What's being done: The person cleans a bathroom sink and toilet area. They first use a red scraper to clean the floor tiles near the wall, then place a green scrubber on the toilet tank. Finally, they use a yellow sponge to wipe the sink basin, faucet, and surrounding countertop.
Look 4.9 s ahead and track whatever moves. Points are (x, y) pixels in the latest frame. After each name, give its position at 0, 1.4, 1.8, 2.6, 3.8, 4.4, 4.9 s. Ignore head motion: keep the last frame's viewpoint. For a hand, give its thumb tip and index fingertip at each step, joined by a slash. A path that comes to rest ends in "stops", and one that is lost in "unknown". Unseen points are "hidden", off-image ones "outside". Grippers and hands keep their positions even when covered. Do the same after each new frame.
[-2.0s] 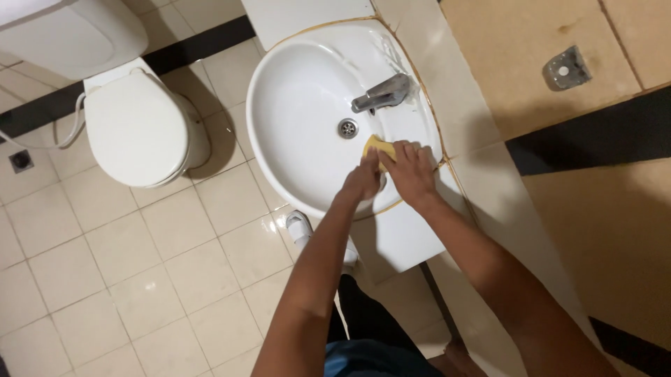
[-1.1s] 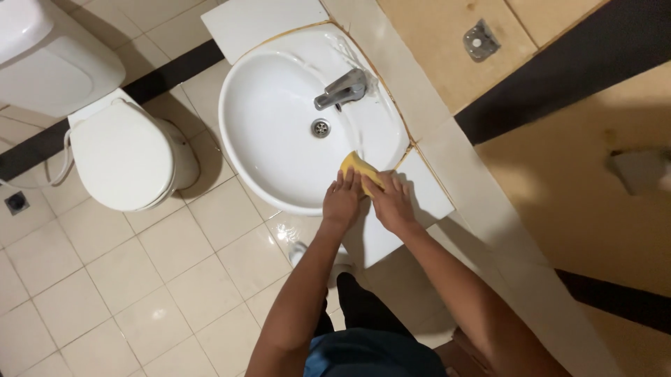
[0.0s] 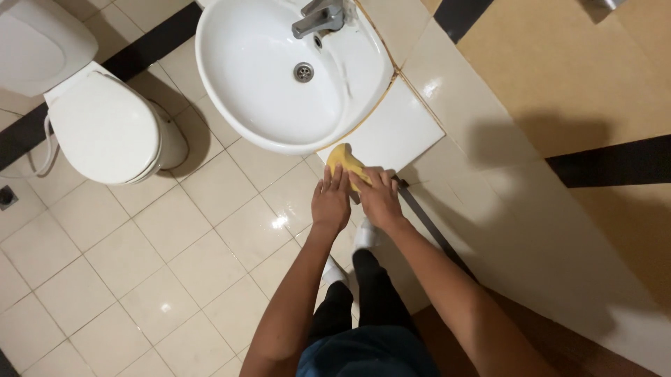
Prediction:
yellow sponge: (347, 168) (386, 82) (392, 77) (400, 143) (421, 157) (385, 183) (389, 186)
left hand: (344, 195)/(344, 169) (384, 108)/(380, 80) (383, 106)/(390, 79) (392, 170)/(395, 143) (420, 173)/(414, 156) (382, 200)/(377, 182) (381, 202)/(375, 183)
right hand: (364, 197)/(350, 175) (397, 109)/(395, 86) (407, 106)/(401, 80) (406, 175)/(404, 145) (440, 160)/(427, 151) (405, 189)/(390, 181) (408, 190)/(392, 183)

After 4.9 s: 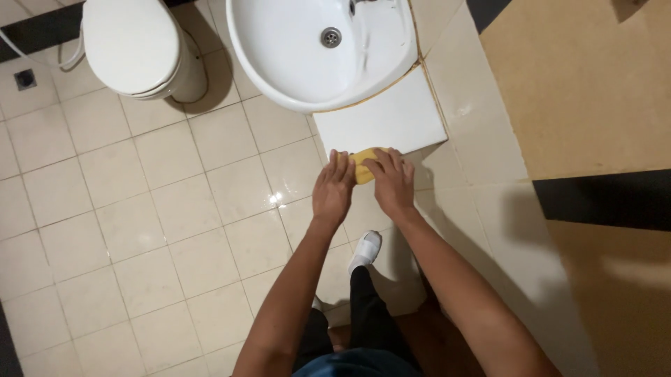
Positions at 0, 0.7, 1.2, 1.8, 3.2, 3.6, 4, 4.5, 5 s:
yellow sponge: (363, 165) (395, 153) (340, 149) (313, 122) (336, 168) (324, 124) (324, 116) (334, 159) (338, 167)
left hand: (350, 180)/(350, 159) (368, 169)/(380, 141) (321, 169)/(324, 140) (292, 135)/(298, 110) (316, 182)/(324, 158) (306, 137)/(313, 116) (309, 128)/(312, 107) (315, 175)/(324, 154) (318, 179)/(327, 159)
right hand: (381, 176)/(366, 163) (410, 169)/(400, 150) (354, 163)/(341, 146) (322, 138)/(312, 118) (348, 181)/(336, 164) (335, 139)/(327, 119) (335, 132)/(325, 112) (349, 174)/(335, 157) (350, 181)/(339, 165)

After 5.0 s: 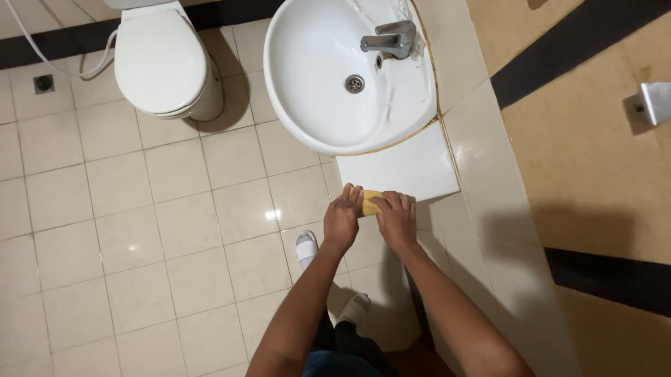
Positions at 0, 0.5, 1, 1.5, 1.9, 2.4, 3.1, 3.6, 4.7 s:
yellow sponge: (370, 202) (369, 159) (369, 171) (376, 195) (388, 159) (394, 145) (416, 162) (437, 136) (369, 190)
left hand: (349, 211)/(360, 194) (354, 166)/(361, 151) (354, 181)/(362, 166) (358, 204)/(368, 186) (372, 169)/(380, 151) (380, 157)/(387, 140) (397, 165)/(410, 147) (426, 137)/(436, 124) (353, 202)/(362, 183)
right hand: (380, 217)/(372, 201) (378, 171)/(373, 155) (381, 189)/(373, 170) (388, 211)/(380, 192) (398, 175)/(392, 158) (407, 158)/(398, 142) (411, 180)/(414, 161) (425, 155)/(437, 138) (377, 208)/(372, 192)

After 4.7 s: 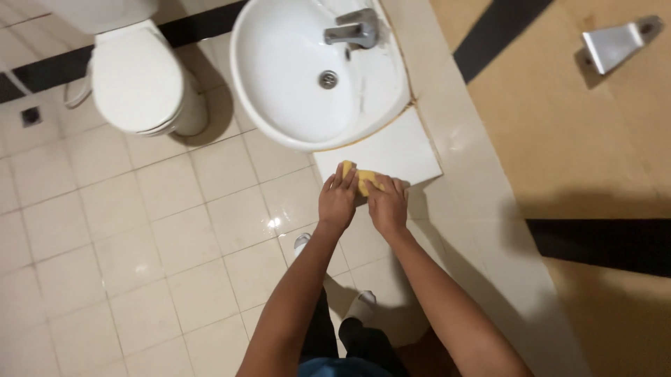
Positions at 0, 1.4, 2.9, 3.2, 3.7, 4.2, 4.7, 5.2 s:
yellow sponge: (363, 180) (339, 158) (417, 148) (424, 131) (397, 142) (349, 186) (351, 212) (337, 161)
left hand: (348, 194)/(355, 174) (329, 168)/(333, 153) (400, 159)/(411, 139) (412, 141)/(421, 120) (383, 150)/(393, 135) (334, 201)/(340, 179) (336, 229)/(340, 206) (325, 173)/(325, 154)
right hand: (372, 198)/(365, 182) (352, 168)/(341, 156) (417, 164)/(419, 149) (413, 153)/(425, 133) (397, 164)/(399, 145) (360, 204)/(350, 189) (366, 222)/(354, 215) (348, 169)/(336, 159)

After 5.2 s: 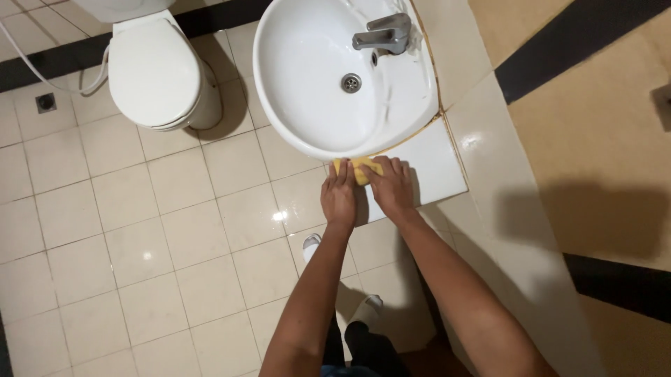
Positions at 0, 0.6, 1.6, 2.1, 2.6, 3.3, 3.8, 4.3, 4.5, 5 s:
yellow sponge: (361, 170) (360, 188) (434, 186) (388, 158) (403, 116) (377, 172) (378, 235) (393, 283) (386, 303) (348, 304)
left hand: (347, 182)/(348, 161) (347, 204)/(352, 185) (421, 218)/(430, 180) (373, 177)/(383, 155) (390, 132)/(396, 109) (364, 186)/(373, 173) (360, 248)/(371, 233) (377, 304)/(369, 269) (375, 324)/(365, 287) (335, 317)/(324, 296)
right hand: (372, 179)/(361, 168) (374, 199)/(361, 190) (443, 200)/(439, 187) (401, 170)/(393, 157) (412, 132)/(406, 114) (391, 185)/(382, 176) (395, 247)/(383, 236) (410, 297)/(393, 284) (407, 317)/(388, 305) (370, 316)/(345, 302)

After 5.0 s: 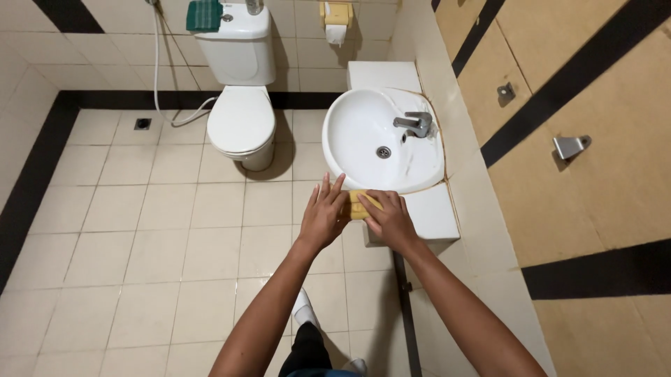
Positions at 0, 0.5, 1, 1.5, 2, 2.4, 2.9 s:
yellow sponge: (359, 204) (342, 156) (368, 139) (406, 140) (419, 138) (417, 142) (414, 142)
left hand: (347, 216)/(346, 196) (334, 161)/(334, 159) (356, 143)/(366, 125) (390, 145)/(398, 130) (406, 151)/(408, 135) (405, 157)/(407, 142) (404, 157)/(407, 140)
right hand: (368, 219)/(359, 196) (349, 167)/(345, 154) (364, 160)/(369, 136) (398, 159)/(402, 144) (411, 152)/(417, 141) (409, 155)/(416, 145) (406, 165)/(415, 147)

